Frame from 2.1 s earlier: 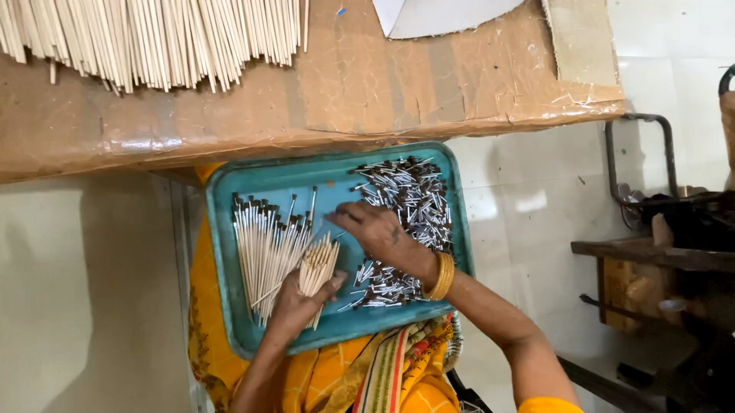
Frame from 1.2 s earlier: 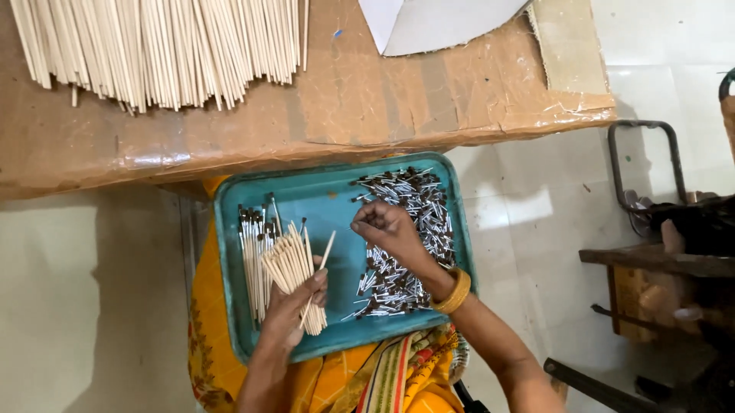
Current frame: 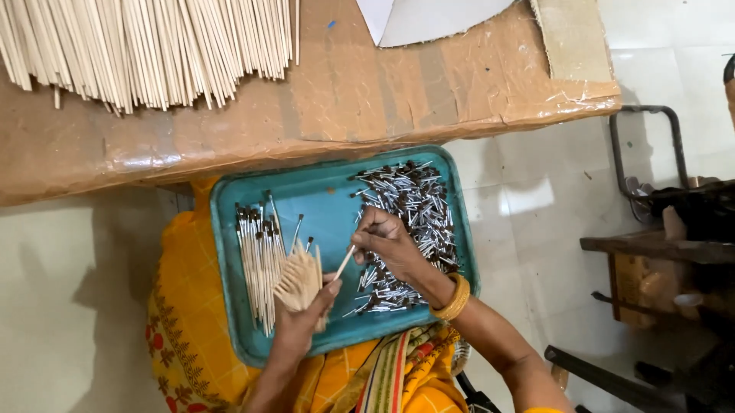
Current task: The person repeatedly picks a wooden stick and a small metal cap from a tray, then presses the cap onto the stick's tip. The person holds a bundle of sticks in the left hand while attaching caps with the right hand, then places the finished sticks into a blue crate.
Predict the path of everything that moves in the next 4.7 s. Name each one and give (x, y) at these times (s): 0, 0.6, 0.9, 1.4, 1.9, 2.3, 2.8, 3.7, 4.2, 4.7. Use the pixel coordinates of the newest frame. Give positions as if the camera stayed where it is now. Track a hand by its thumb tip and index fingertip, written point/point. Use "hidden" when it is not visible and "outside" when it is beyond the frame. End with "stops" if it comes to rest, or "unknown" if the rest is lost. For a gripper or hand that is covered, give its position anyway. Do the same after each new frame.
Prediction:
bundle of wooden sticks: (300, 283) (278, 286) (291, 279) (310, 285) (294, 292) (293, 283) (305, 276) (289, 277) (302, 277) (303, 285)
wooden stick: (338, 273) (322, 290) hidden hidden hidden hidden hidden hidden hidden hidden
wooden stick: hidden hidden (317, 288) (339, 267) (333, 272) (333, 272) hidden hidden hidden hidden
wooden stick: hidden hidden hidden hidden hidden (321, 281) (341, 278) (348, 281) stops
left hand: (335, 287)/(332, 279) (300, 294)/(300, 290) (316, 281)/(319, 270) (336, 287)/(332, 272) (314, 300)/(312, 296) (319, 285)/(312, 275) (335, 280)/(336, 270) (314, 283)/(311, 276) (329, 278)/(330, 270) (316, 291)/(312, 278)
right hand: (357, 238)/(362, 239) (368, 206)/(358, 193) (357, 221)/(355, 224) (352, 239)/(356, 242) (360, 198)/(358, 191) (360, 219)/(360, 214) (367, 226)/(369, 228) (357, 200)/(358, 191) (359, 227)/(359, 231) (350, 232)/(350, 229)

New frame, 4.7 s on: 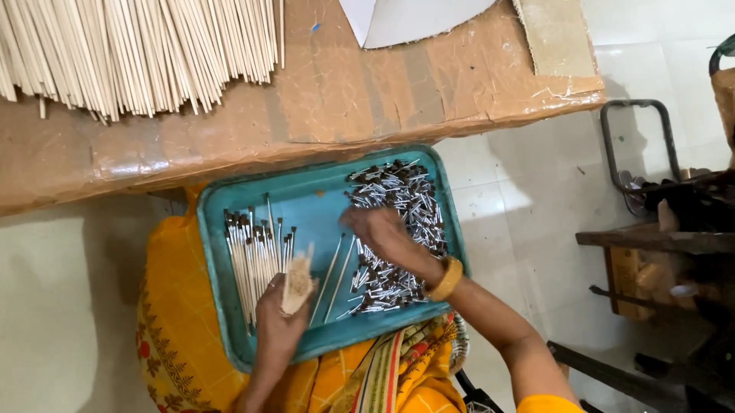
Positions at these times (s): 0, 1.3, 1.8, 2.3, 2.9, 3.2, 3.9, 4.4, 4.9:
bundle of wooden sticks: (297, 285) (296, 283) (294, 285) (286, 280) (327, 297) (288, 287) (303, 275) (335, 295) (299, 283)
wooden stick: hidden hidden hidden (312, 285) (335, 263) (331, 244) hidden hidden hidden
wooden stick: hidden hidden hidden hidden hidden hidden (330, 282) (342, 260) hidden
left hand: (311, 289)/(306, 277) (328, 282)/(324, 275) (306, 291)/(299, 280) (312, 281)/(313, 271) (324, 301)/(320, 281) (308, 294)/(308, 296) (328, 277)/(333, 267) (334, 296)/(327, 276) (306, 296)/(298, 280)
right hand: (344, 230)/(344, 227) (364, 223)/(368, 229) (348, 220)/(345, 214) (342, 219)/(342, 219) (343, 240)/(345, 246) (378, 201)/(363, 186) (364, 221)/(365, 226) (354, 236)/(353, 238) (359, 216)/(356, 209)

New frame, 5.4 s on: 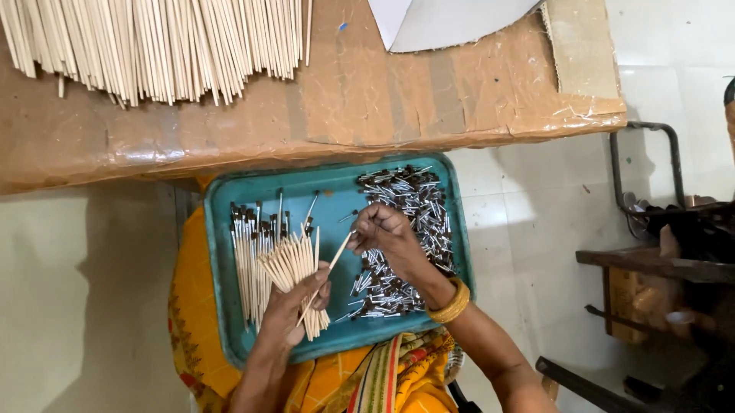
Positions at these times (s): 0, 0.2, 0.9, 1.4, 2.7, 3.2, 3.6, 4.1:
bundle of wooden sticks: (294, 278) (298, 280) (286, 289) (294, 284) (301, 277) (302, 285) (326, 295) (292, 284)
wooden stick: hidden hidden hidden hidden (326, 285) (336, 270) (335, 260) hidden
left hand: (321, 275)/(325, 267) (325, 278)/(329, 271) (301, 294)/(289, 277) (320, 284)/(324, 274) (325, 278)/(330, 268) (331, 291)/(332, 281) (315, 302)/(313, 273) (308, 292)/(307, 285)
right hand: (363, 222)/(361, 226) (366, 223)/(362, 229) (350, 227)/(345, 219) (360, 223)/(359, 230) (364, 222)/(364, 225) (350, 239)/(353, 241) (352, 232)/(349, 234) (366, 203)/(368, 194)

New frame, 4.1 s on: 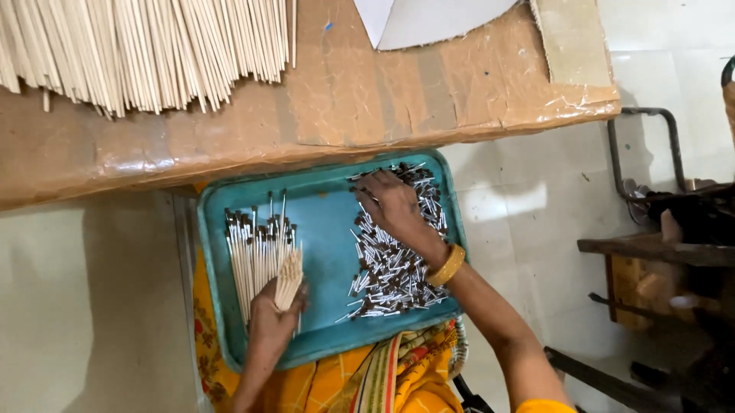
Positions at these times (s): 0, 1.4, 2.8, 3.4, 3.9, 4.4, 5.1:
bundle of wooden sticks: (288, 281) (297, 285) (292, 299) (281, 278) (289, 281) (327, 287) (295, 284)
wooden stick: hidden hidden hidden hidden (316, 287) (341, 258) hidden
left hand: (305, 289)/(304, 282) (313, 290)/(299, 269) (300, 303)/(297, 288) (302, 280)/(301, 273) (318, 284)/(318, 274) (333, 295)/(331, 283) (320, 284)/(322, 270)
right hand: (359, 197)/(361, 188) (368, 197)/(361, 183) (344, 200)/(336, 189) (348, 218)/(347, 221) (349, 227)/(352, 230) (360, 205)/(359, 198) (357, 220)/(356, 221)

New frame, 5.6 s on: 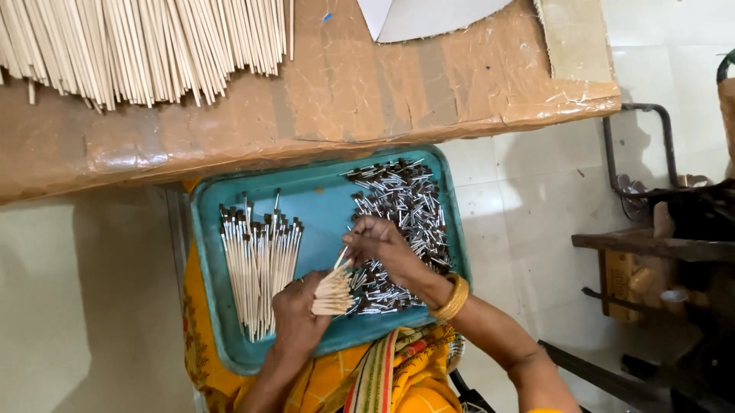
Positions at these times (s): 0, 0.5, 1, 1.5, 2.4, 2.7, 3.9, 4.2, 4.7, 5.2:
bundle of wooden sticks: (331, 294) (273, 297) (296, 278) (299, 279) (279, 286) (290, 280) (328, 285) (282, 285) (289, 284) (309, 284)
wooden stick: (339, 263) (330, 243) (330, 243) hidden hidden hidden hidden hidden hidden hidden
wooden stick: hidden hidden hidden hidden (308, 276) (317, 282) (313, 261) hidden hidden hidden
wooden stick: hidden hidden hidden hidden hidden hidden hidden hidden (316, 291) (329, 269)
left hand: (335, 290)/(331, 272) (294, 299)/(295, 294) (323, 274)/(324, 272) (326, 276)/(327, 268) (309, 285)/(309, 270) (314, 279)/(321, 268) (317, 301)/(317, 273) (298, 293)/(293, 287) (316, 281)/(321, 269) (320, 291)/(321, 272)
right hand: (347, 239)/(351, 243) (359, 197)/(357, 191) (356, 220)/(358, 224) (361, 225)/(359, 231) (343, 220)/(343, 204) (355, 214)/(355, 219) (372, 200)/(357, 193) (375, 203)/(361, 193) (356, 221)/(355, 227) (341, 242)/(343, 246)

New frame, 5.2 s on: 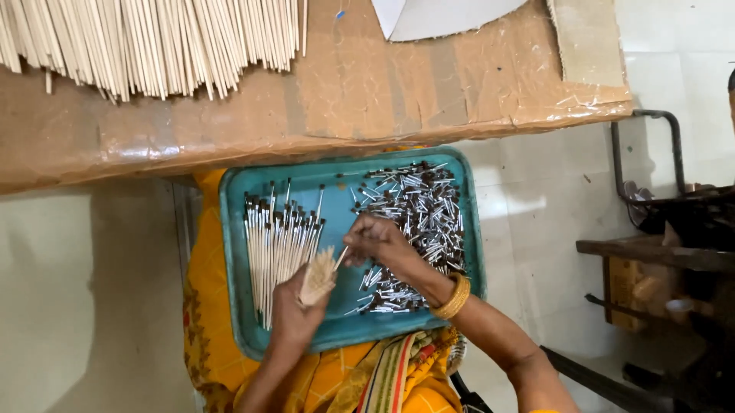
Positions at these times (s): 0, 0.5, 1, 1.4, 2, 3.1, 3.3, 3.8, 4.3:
bundle of wooden sticks: (317, 279) (289, 285) (303, 270) (305, 284) (282, 274) (283, 283) (293, 274) (303, 269) (318, 279)
wooden stick: hidden hidden hidden hidden hidden hidden (318, 279) (339, 268) (342, 261)
left hand: (328, 286)/(329, 268) (308, 291)/(307, 283) (329, 274)/(333, 264) (311, 284)/(308, 272) (311, 276)/(314, 264) (298, 289)/(303, 278) (320, 275)/(315, 274) (337, 272)/(337, 266) (332, 284)/(331, 268)
right hand: (349, 238)/(351, 242) (355, 202)/(351, 190) (365, 220)/(366, 225) (344, 211)/(344, 203) (340, 216)/(341, 218) (374, 199)/(363, 186) (369, 199)/(367, 188) (367, 226)/(367, 229) (357, 233)/(360, 235)

